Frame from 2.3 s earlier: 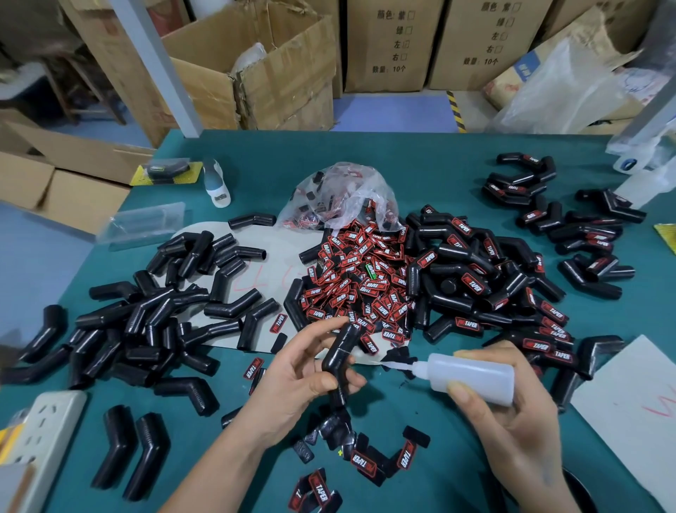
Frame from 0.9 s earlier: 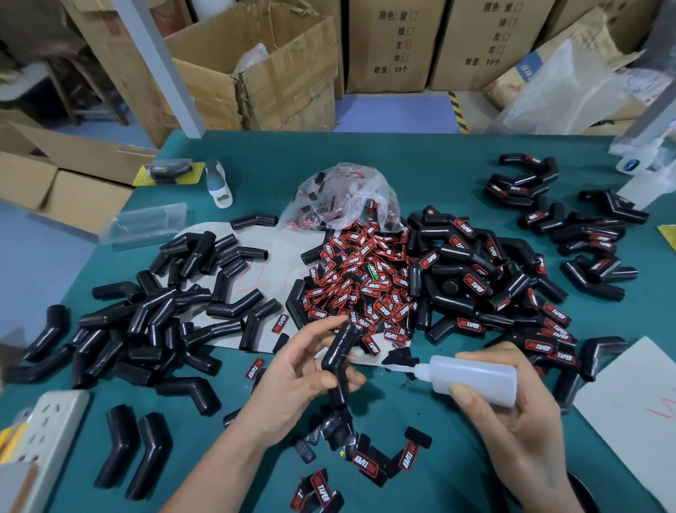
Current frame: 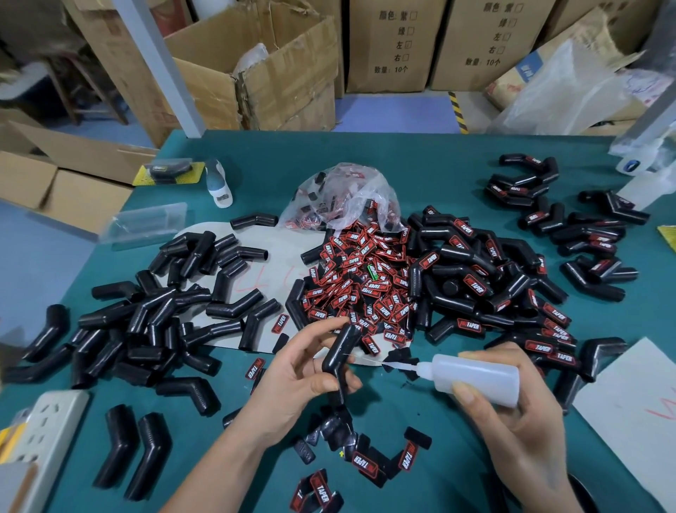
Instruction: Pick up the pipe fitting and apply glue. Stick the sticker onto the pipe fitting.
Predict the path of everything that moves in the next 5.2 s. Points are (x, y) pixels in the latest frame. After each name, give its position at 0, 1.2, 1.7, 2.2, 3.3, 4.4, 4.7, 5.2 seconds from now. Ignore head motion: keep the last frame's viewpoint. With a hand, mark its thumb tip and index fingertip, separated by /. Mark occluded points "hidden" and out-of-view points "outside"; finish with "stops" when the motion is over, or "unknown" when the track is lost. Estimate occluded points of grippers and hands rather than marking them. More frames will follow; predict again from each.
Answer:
white plastic glue bottle: (474, 380) (475, 380) (486, 373) (487, 374) (452, 354) stops
black bent pipe fitting: (337, 361) (335, 360) (337, 361) (339, 362) (330, 339) (301, 317) (311, 327) (312, 331)
red and black TAPER sticker: hidden hidden hidden hidden hidden hidden (363, 348) (359, 369)
left hand: (347, 373)/(345, 317) (346, 374)/(344, 317) (349, 375)/(344, 318) (352, 380)/(348, 319) (326, 340)/(334, 312) (299, 325)/(287, 309) (306, 331)/(300, 315) (308, 332)/(294, 305)
right hand: (461, 385)/(464, 359) (462, 385)/(467, 359) (470, 381)/(476, 354) (470, 380)/(477, 354) (438, 358)/(453, 343) (369, 357)/(351, 330) (367, 357)/(357, 349) (368, 364)/(374, 357)

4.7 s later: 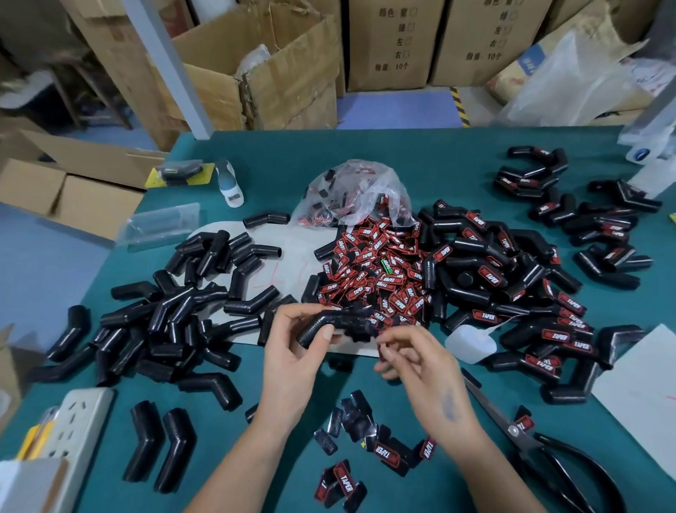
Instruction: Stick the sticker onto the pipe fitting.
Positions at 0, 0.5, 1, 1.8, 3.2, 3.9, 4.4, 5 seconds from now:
black bent pipe fitting: (331, 320) (332, 324) (327, 320) hidden (357, 342) stops
red and black TAPER sticker: (381, 341) (381, 359) (378, 353) (376, 360) (371, 363) stops
left hand: (325, 324)/(319, 309) (328, 326)/(314, 299) (324, 322)/(309, 283) unknown
right hand: (386, 350)/(377, 342) (389, 354)/(395, 348) (381, 357)/(384, 349) (376, 364)/(380, 362) (369, 365)/(377, 363) (370, 366)/(379, 366) (368, 365)/(378, 366) (374, 364)/(379, 364)

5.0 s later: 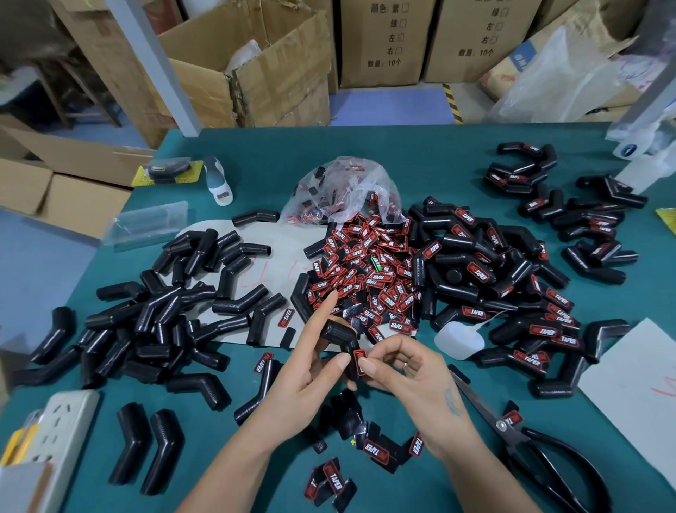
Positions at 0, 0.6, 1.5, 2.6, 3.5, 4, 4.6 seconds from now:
black bent pipe fitting: (344, 338) (345, 339) (346, 339) (329, 329) (347, 346) stops
red and black TAPER sticker: (359, 362) (359, 361) (360, 359) (348, 340) (366, 350) stops
left hand: (345, 351)/(331, 292) (351, 352)/(336, 295) (348, 353)/(339, 298) (336, 333)/(307, 289) (359, 353)/(359, 325) (361, 349)/(358, 326) (355, 350)/(357, 334)
right hand: (361, 362)/(367, 363) (358, 362)/(364, 362) (358, 360)/(366, 361) (378, 342)/(374, 350) (364, 355)/(372, 361) stops

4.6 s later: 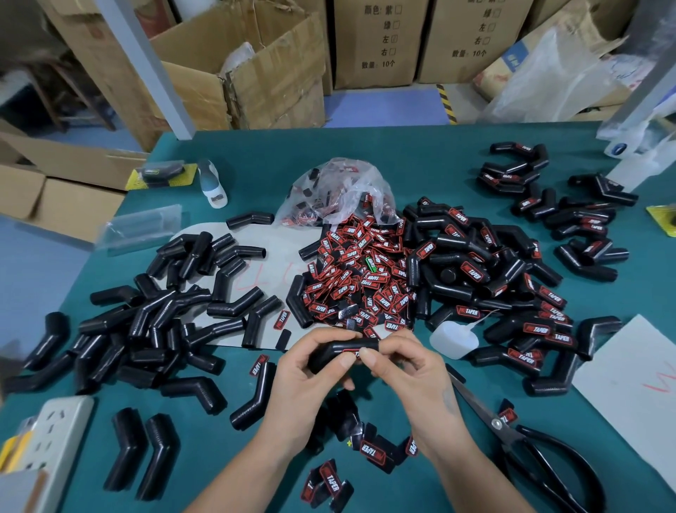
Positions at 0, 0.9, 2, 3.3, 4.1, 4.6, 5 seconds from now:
right hand: (360, 357)/(367, 365) (369, 352)/(383, 340) (373, 348)/(366, 338) (369, 350)/(371, 332) (368, 352)/(368, 326) (373, 349)/(371, 324) (366, 351)/(370, 327)

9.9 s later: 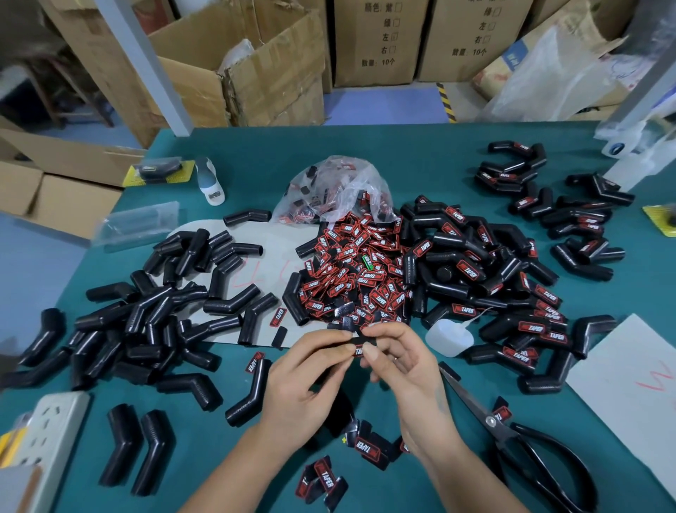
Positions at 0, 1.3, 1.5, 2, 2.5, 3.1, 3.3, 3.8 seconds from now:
black bent pipe fitting: (343, 347) (334, 349) (334, 348) (331, 346) (342, 354) (339, 347) (342, 348) (449, 253)
red and black TAPER sticker: (359, 350) (356, 348) (357, 346) (352, 347) (364, 350) (360, 347) (363, 346) (466, 252)
left hand: (344, 352)/(349, 344) (340, 350)/(345, 340) (339, 348)/(346, 336) (334, 355)/(342, 342) (341, 361)/(351, 346) (344, 352)/(350, 344) (350, 350)/(353, 339) (448, 261)/(459, 236)
right hand: (365, 347)/(365, 333) (372, 343)/(366, 319) (375, 342)/(367, 318) (367, 346)/(361, 322) (354, 355)/(365, 317) (362, 350)/(361, 320) (367, 348)/(365, 323) (406, 364)/(388, 360)

